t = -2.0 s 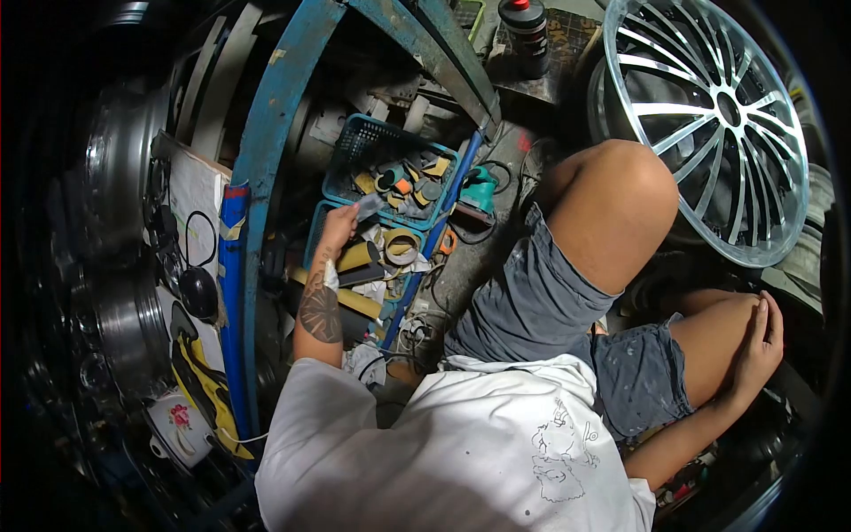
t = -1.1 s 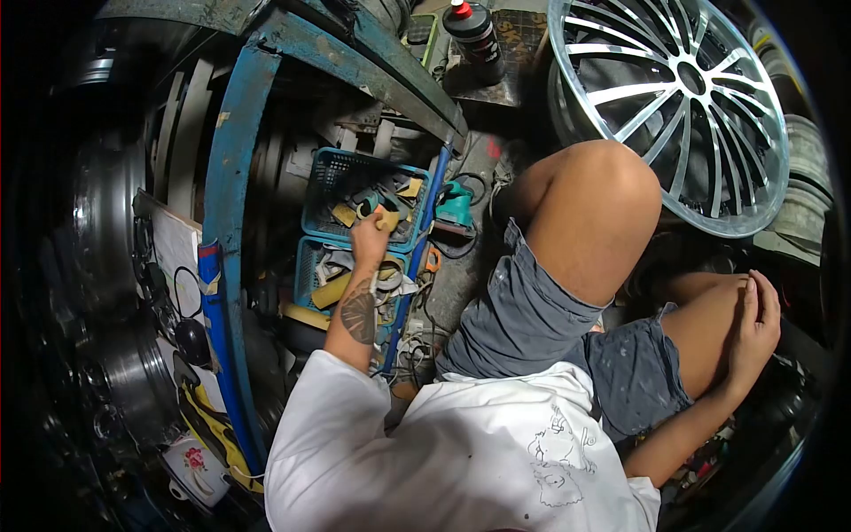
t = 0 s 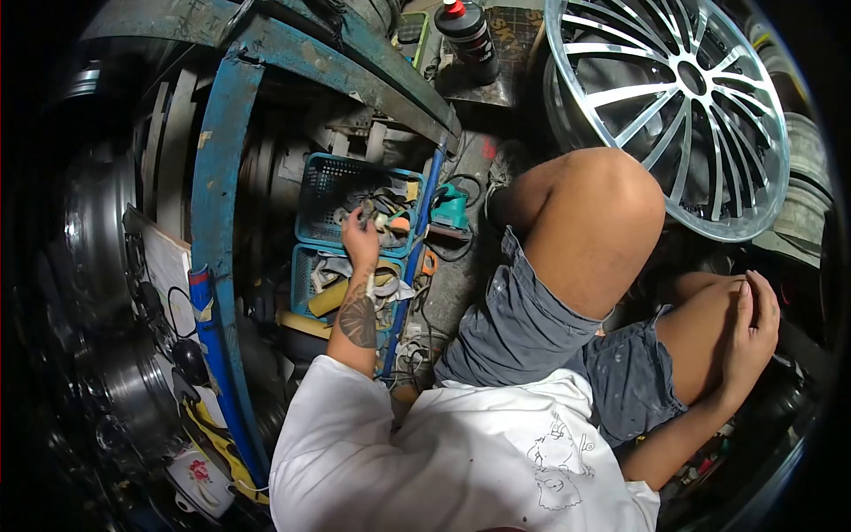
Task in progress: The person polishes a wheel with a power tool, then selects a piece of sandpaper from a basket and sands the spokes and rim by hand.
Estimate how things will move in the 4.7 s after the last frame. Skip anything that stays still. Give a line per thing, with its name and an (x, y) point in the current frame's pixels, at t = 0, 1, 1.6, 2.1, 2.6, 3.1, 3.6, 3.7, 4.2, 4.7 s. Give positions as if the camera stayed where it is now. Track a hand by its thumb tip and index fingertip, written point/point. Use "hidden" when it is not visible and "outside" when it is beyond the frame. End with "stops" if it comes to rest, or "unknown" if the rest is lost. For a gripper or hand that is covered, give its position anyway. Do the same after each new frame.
worn grey sandpaper scrap: (364, 211) (354, 212) (370, 229) (372, 219) (374, 210) (373, 219) hidden hidden hidden hidden
left hand: (369, 220)/(356, 206) (355, 224)/(341, 200) (365, 226)/(366, 219) (410, 217)/(411, 207) (366, 207)/(358, 198) (367, 209)/(372, 201) (413, 204)/(402, 201) (412, 204)/(397, 208) (416, 191)/(391, 200) (387, 209)/(368, 185)

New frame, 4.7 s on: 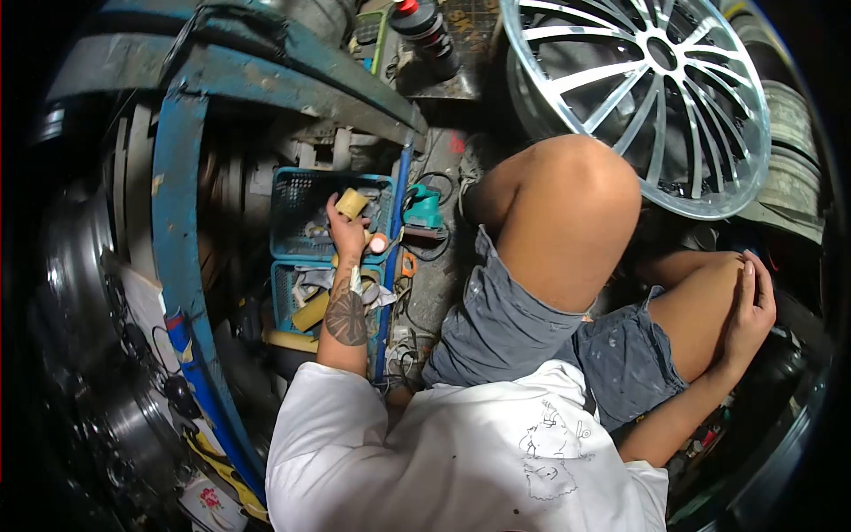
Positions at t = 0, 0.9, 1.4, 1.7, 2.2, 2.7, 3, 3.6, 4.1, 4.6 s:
grey sandpaper piece with yellow backing: hidden hidden hidden hidden hidden (305, 297) (299, 307) (347, 342) (402, 351) (390, 338)
curled yellow sandpaper piece: (351, 203) hidden hidden (314, 241) (347, 224) stops
left hand: (359, 217)/(338, 194) (359, 216)/(328, 202) (359, 226)/(351, 204) (304, 235)/(291, 218) (263, 244)/(266, 234) (297, 293)/(292, 293) (292, 303)/(285, 309) (314, 326)/(327, 321) (386, 331)/(398, 322) (324, 243)/(334, 248)
right hand: (750, 266)/(747, 255) (742, 260)/(744, 248) (734, 239)/(738, 228) (731, 222)/(733, 209) (317, 351)/(318, 341) (389, 316)/(392, 310) (319, 313)/(329, 290) (362, 331)/(338, 315) (414, 344)/(410, 339) (426, 342)/(417, 330)

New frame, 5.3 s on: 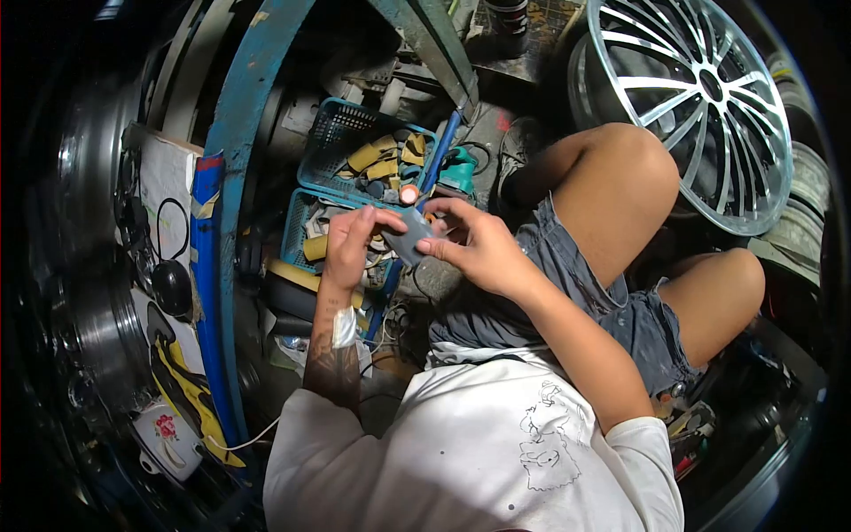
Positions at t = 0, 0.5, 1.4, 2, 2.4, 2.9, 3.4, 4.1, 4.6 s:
grey sandpaper piece with yellow backing: (410, 237) (445, 245) hidden hidden hidden hidden hidden hidden hidden
small bottle with orange cap: (408, 194) (408, 194) (411, 192) (348, 179) stops
left hand: (366, 206)/(397, 225) (441, 236)/(436, 183) (409, 194)/(412, 194) (376, 153)/(361, 145) (431, 192)/(418, 164) (364, 181)/(360, 163) (350, 169)/(348, 161) (390, 165)/(387, 168) (386, 162)/(377, 160)
right hand: (423, 246)/(430, 215) (466, 251)/(458, 239) (468, 282)/(461, 266) (468, 273)/(459, 254) (469, 267)/(467, 253) (474, 272)/(468, 254) (468, 282)/(462, 264) (480, 283)/(479, 275) (480, 284)/(471, 262)

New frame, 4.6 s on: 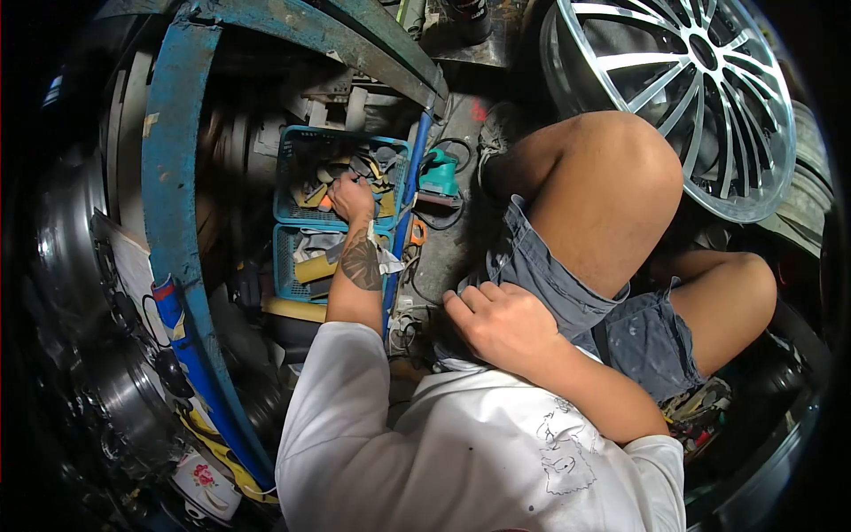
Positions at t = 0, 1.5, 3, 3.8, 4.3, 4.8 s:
grey sandpaper piece with yellow backing: hidden (685, 280) (666, 134) (668, 126) (666, 131) (665, 135)
left hand: (362, 178)/(352, 177) (669, 259)/(681, 203) (662, 39)/(648, 20) (661, 40)/(651, 24) (671, 43)/(664, 32) (678, 45)/(665, 31)
right hand: (470, 320)/(457, 298) (692, 325)/(682, 256) (684, 156)/(668, 142) (690, 158)/(673, 138) (685, 160)/(665, 142) (685, 162)/(670, 151)

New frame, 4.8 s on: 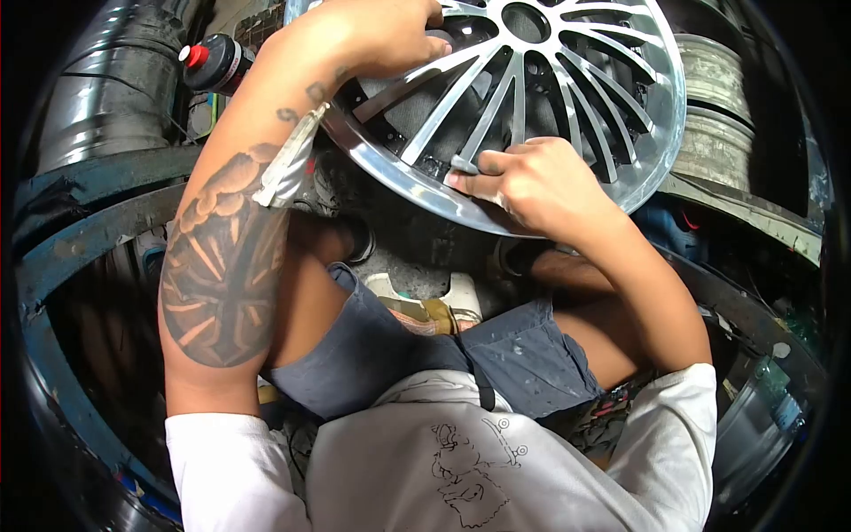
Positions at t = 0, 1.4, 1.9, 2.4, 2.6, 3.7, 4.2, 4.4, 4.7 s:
grey sandpaper piece with yellow backing: (463, 168) (473, 158) (482, 146) (480, 142) (485, 134) (575, 111) (496, 151) (471, 174) (469, 176)
left hand: (449, 46)/(439, 28) (403, 46)/(428, 22) (412, 45)/(425, 22) (413, 52)/(425, 25) (414, 53)/(430, 25) (519, 65)/(522, 52) (407, 40)/(408, 7) (408, 53)/(409, 17) (413, 55)/(412, 17)
right hand: (496, 193)/(474, 184) (507, 193)/(464, 169) (508, 187)/(468, 157) (505, 181)/(469, 165) (507, 171)/(469, 147) (584, 123)/(547, 109) (506, 184)/(504, 166) (498, 196)/(471, 179) (499, 196)/(462, 180)

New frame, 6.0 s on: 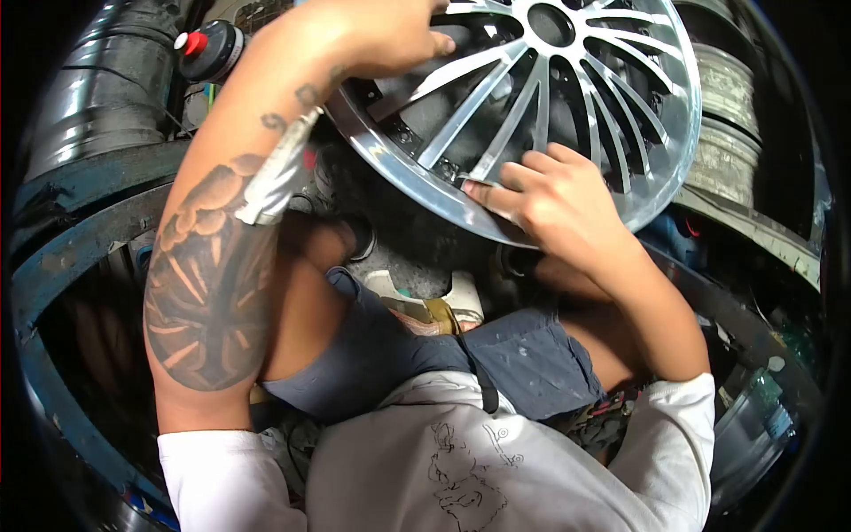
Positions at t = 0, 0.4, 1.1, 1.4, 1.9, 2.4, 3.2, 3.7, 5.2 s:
grey sandpaper piece with yellow backing: (479, 184) (485, 179) (503, 181) (490, 176) (565, 175) (542, 182) (486, 169) (488, 181) (492, 162)
left hand: (472, 37)/(472, 3) (442, 35)/outside (429, 37)/(422, 1) (418, 36)/(431, 1) (514, 349)/(531, 310) (562, 445)/(571, 434) (553, 428)/(562, 420) (530, 363)/(534, 352) outside
right hand: (514, 210)/(488, 194) (517, 209)/(489, 186) (521, 209)/(492, 187) (515, 205)/(489, 185) (584, 207)/(569, 183) (549, 214)/(560, 198) (519, 204)/(508, 187) (516, 208)/(501, 189) (516, 186)/(484, 166)

